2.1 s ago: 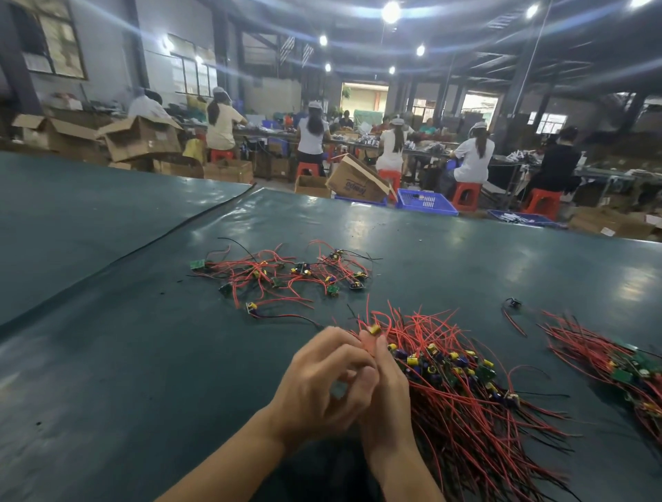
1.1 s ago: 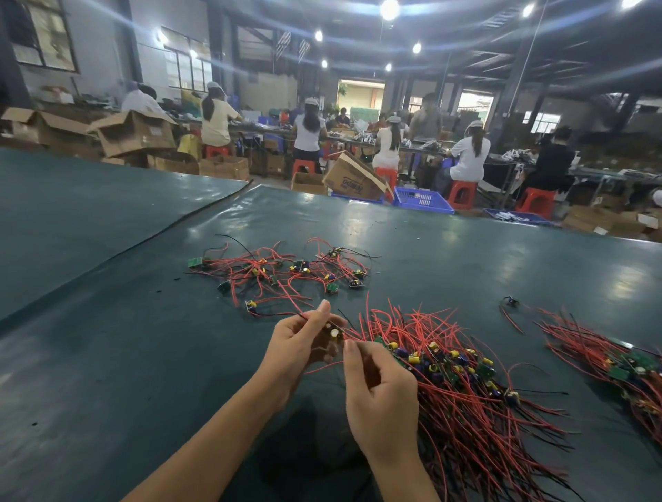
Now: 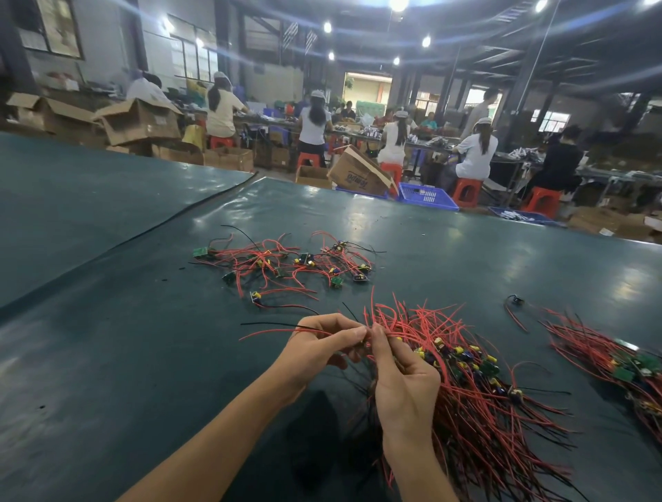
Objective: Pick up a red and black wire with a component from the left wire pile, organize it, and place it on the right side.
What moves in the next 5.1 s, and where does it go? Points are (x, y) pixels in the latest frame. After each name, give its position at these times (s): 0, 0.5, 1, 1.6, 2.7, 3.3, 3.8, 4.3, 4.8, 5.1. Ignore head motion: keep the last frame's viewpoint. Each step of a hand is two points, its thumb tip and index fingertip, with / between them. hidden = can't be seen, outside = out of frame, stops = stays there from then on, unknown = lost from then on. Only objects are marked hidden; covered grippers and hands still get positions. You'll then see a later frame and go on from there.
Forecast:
small circuit board with red and black wires: (365, 335) (379, 336) (353, 331) (378, 337) (335, 321) (356, 346) (369, 338) (366, 340) (357, 328) (364, 333)
left hand: (369, 334)/(370, 337) (379, 334)/(374, 362) (355, 319)/(341, 349) (376, 333)/(367, 365) (348, 301)/(336, 340) (368, 317)/(365, 365) (396, 347)/(391, 364) (380, 335)/(376, 372) (375, 323)/(376, 359) (377, 332)/(379, 364)
right hand: (373, 328)/(363, 326) (374, 328)/(358, 332) (426, 322)/(408, 324) (391, 325)/(369, 333) (367, 325)/(346, 341) (362, 334)/(346, 344) (384, 323)/(371, 325) (403, 323)/(395, 334) (384, 319)/(373, 327) (379, 323)/(368, 328)

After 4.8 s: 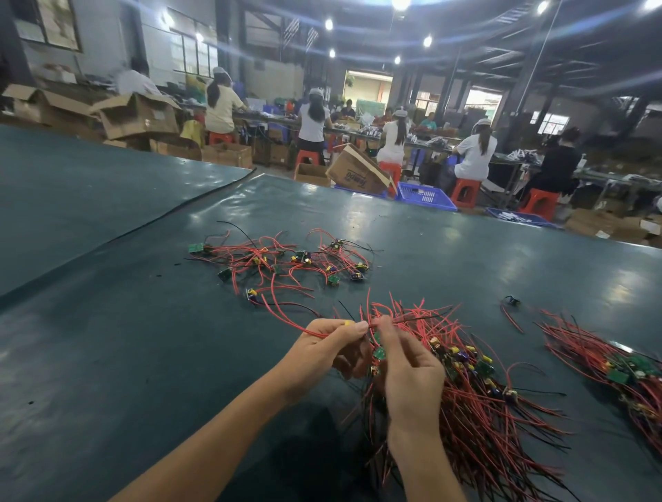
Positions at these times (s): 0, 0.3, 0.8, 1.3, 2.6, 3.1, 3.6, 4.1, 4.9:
small circuit board with red and black wires: (353, 326) (359, 332) (340, 309) (359, 333) hidden hidden hidden hidden hidden
small circuit board with red and black wires: (251, 294) (251, 294) (251, 294) (251, 294) (254, 299) (280, 295) (347, 338) (342, 337) (361, 335)
left hand: (371, 321)/(371, 358) (372, 331)/(374, 363) (359, 304)/(352, 345) (360, 310)/(363, 363) (263, 300)/(262, 293) (281, 294)/(279, 286) (350, 328)/(359, 331) (354, 321)/(362, 343) (363, 328)/(374, 349)
right hand: (380, 318)/(368, 325) (374, 321)/(364, 327) (433, 315)/(421, 317) (375, 324)/(334, 350) (426, 328)/(375, 331) (417, 326)/(376, 333) (354, 336)/(359, 329) (351, 334)/(345, 331) (364, 330)/(355, 333)

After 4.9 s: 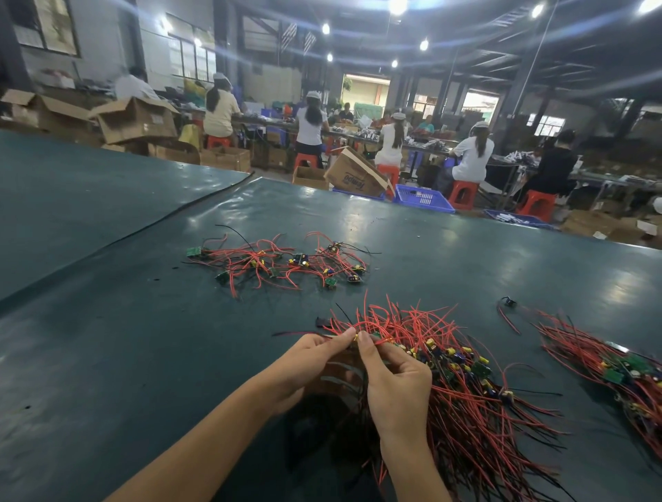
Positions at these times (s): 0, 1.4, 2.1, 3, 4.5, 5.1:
small circuit board with red and black wires: (357, 337) (367, 333) (324, 292) (361, 343) (356, 344) (369, 340)
left hand: (359, 331)/(371, 351) (370, 322)/(374, 350) (321, 287)/(333, 308) (366, 342)/(367, 355) (364, 332)/(358, 367) (363, 327)/(358, 361)
right hand: (360, 333)/(352, 335) (375, 325)/(359, 333) (426, 317)/(400, 332) (387, 330)/(368, 339) (430, 325)/(375, 328) (382, 330)/(353, 373)

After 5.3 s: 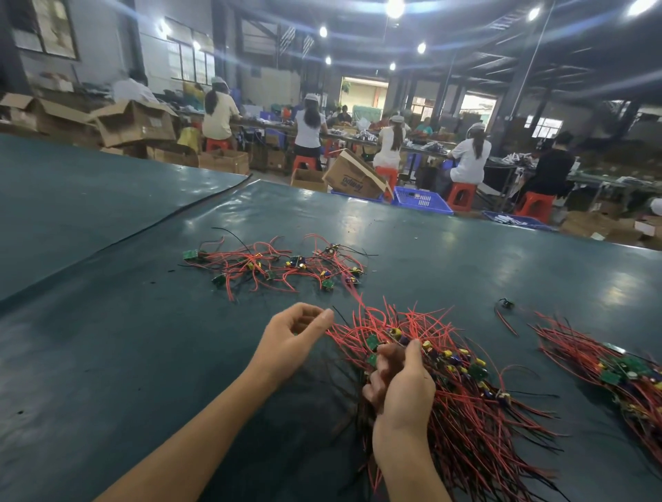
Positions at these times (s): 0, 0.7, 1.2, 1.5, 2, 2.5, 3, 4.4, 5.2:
small circuit board with red and black wires: (319, 324) (319, 324) (319, 324) (319, 324) (319, 324) (333, 344) (314, 310) (335, 330) (352, 347)
left hand: (331, 311)/(330, 319) (307, 298)/(311, 289) (363, 358)/(355, 365) (362, 356)/(339, 373) (367, 357)/(338, 384) (357, 353)/(348, 335) (297, 290)/(315, 298) (337, 308)/(334, 319) (358, 329)/(345, 357)
right hand: (412, 335)/(374, 352) (384, 330)/(363, 329) (346, 330)/(346, 345) (336, 334)/(320, 342) (321, 366)/(322, 372) (347, 336)/(344, 334) (323, 346)/(316, 343) (386, 320)/(350, 321) (360, 330)/(345, 332)

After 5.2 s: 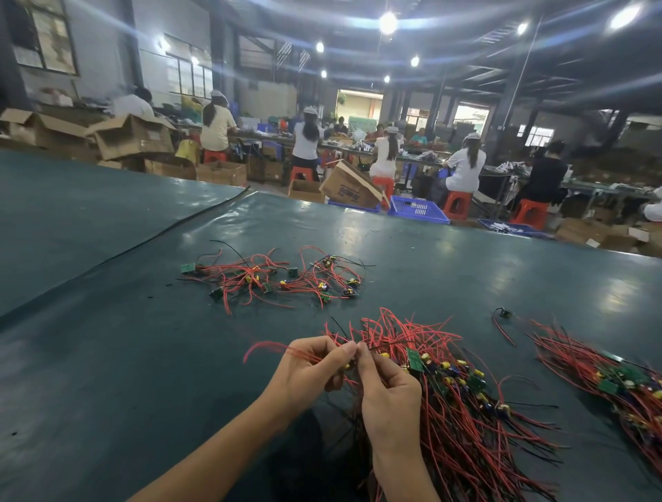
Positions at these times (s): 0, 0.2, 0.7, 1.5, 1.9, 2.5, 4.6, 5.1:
small circuit board with red and black wires: (350, 361) (352, 365) (336, 357) (323, 317) (323, 369) (349, 348) hidden hidden
small circuit board with red and black wires: (323, 287) (323, 287) (323, 287) (323, 287) (323, 287) (323, 287) (323, 287) (320, 273)
left hand: (355, 344)/(343, 372) (359, 348)/(345, 375) (346, 341)/(333, 367) (324, 310)/(331, 331) (350, 346)/(334, 375) (352, 340)/(351, 366) (325, 308)/(332, 309) (317, 269)/(321, 257)
right hand: (357, 344)/(342, 347) (375, 340)/(367, 341) (371, 338)/(352, 349) (361, 338)/(360, 324) (346, 345)/(324, 368) (365, 337)/(347, 342) (405, 352)/(377, 367) (390, 353)/(372, 362)

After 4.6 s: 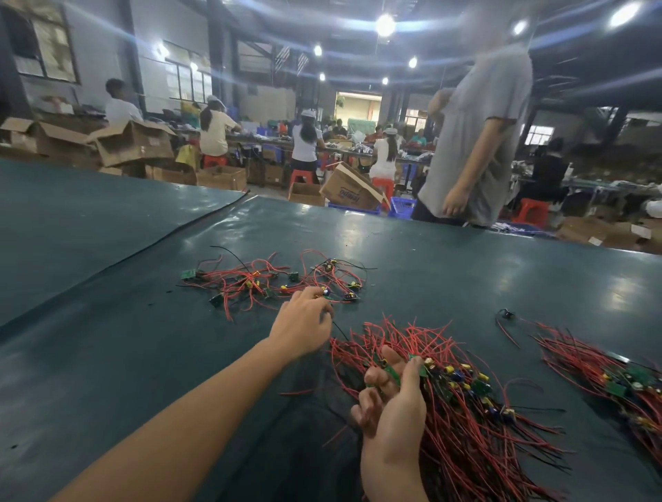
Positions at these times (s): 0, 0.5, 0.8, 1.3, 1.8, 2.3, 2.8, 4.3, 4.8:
small circuit board with red and black wires: (325, 291) (322, 278) (318, 259) (373, 367) (351, 372) (346, 367) (345, 356) (345, 379) (315, 374)
left hand: (327, 313)/(333, 313) (318, 273)/(322, 261) (306, 225)/(317, 211) (325, 321)/(322, 324) (359, 360)/(355, 370) (344, 358)/(339, 347) (316, 338)/(332, 332) (357, 364)/(361, 367) (304, 323)/(305, 345)
right hand: (408, 357)/(380, 374) (393, 359)/(375, 368) (384, 345)/(351, 351) (377, 340)/(345, 341) (356, 353)/(345, 352) (358, 355)/(345, 351) (336, 354)/(333, 346) unknown

